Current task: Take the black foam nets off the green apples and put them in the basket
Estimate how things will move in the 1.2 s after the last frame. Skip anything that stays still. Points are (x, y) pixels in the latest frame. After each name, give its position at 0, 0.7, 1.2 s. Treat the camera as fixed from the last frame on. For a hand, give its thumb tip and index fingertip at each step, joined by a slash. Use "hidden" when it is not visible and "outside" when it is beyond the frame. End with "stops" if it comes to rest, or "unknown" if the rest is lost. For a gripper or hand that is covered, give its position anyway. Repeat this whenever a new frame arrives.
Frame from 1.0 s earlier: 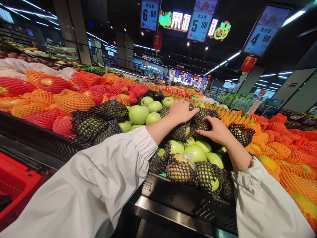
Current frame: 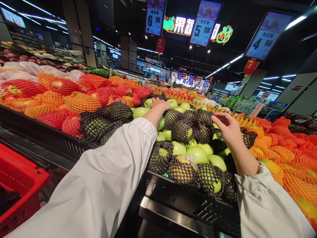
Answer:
black foam net: (158, 98) (214, 117) (207, 112)
left hand: (170, 104)/(165, 103) (203, 115)/(203, 110) (195, 104)/(200, 98)
right hand: (210, 117)/(212, 116) (245, 106)/(219, 106) (212, 121)/(219, 108)

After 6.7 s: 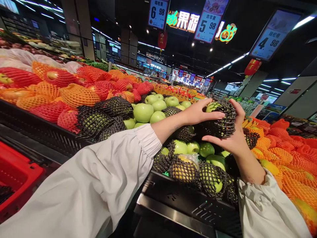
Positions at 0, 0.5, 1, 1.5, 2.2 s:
black foam net: (221, 118) (221, 119) (220, 122) (229, 121) (207, 149)
green apple: (217, 114) (222, 119) (221, 122) (232, 121) (208, 149)
left hand: (227, 116)/(222, 109) (222, 99)/(221, 92) (219, 105)/(215, 101) (213, 101)/(221, 103) (197, 99)/(200, 102)
right hand: (202, 138)/(232, 101) (207, 130)/(230, 103) (205, 135)/(237, 97) (215, 131)/(234, 105) (205, 162)/(198, 141)

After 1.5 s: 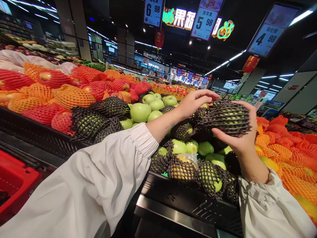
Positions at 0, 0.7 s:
black foam net: (227, 118) (206, 148)
green apple: (230, 119) (207, 148)
left hand: (211, 99)/(219, 101) (195, 97)/(198, 100)
right hand: (214, 129)/(232, 102) (205, 161)/(197, 140)

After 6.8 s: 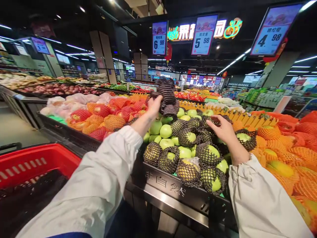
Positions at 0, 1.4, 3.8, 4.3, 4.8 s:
bunch of black foam nets: (166, 97) (180, 108) stops
black foam net: hidden (205, 123) (233, 123) (220, 123) (237, 121)
left hand: (162, 95)/(162, 96) (201, 124)/(196, 123) (198, 118)/(201, 116) (199, 119)/(201, 118) (199, 120)/(201, 119)
right hand: (207, 121)/(209, 118) (207, 121)/(212, 118) (232, 127)/(230, 126) (219, 129)/(222, 126) (224, 125)/(234, 120)

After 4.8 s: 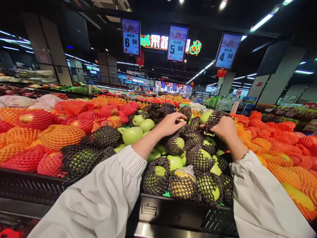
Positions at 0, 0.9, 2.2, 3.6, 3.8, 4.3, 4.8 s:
black foam net: (217, 122) (196, 128) (190, 131) (194, 132) (192, 128) (194, 129) (205, 129)
green apple: (207, 118) (181, 120) (186, 130) (192, 132) (190, 128) (193, 129) (205, 129)
left hand: (185, 123)/(187, 121) (191, 119)/(181, 113) (197, 133)/(188, 119) (195, 135)/(198, 115) (192, 135)/(192, 114) (195, 139)/(198, 112) (187, 153)/(189, 135)
right hand: (207, 126)/(214, 121) (190, 131)/(189, 124) (186, 137)/(188, 124) (188, 134)/(197, 114) (202, 123)/(202, 114) (187, 137)/(197, 112) unknown

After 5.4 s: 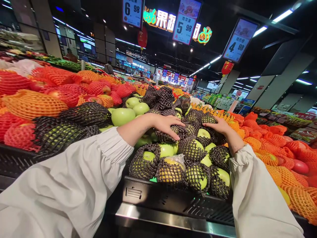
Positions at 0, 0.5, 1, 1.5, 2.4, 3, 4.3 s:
green apple: hidden hidden hidden hidden (210, 144) (220, 142) (204, 120)
right hand: (203, 124)/(210, 117) (217, 117)/(230, 114) (214, 140)/(226, 143) (208, 149)/(214, 148) (207, 150)/(212, 144) (217, 148)/(220, 138) (201, 128)/(210, 114)

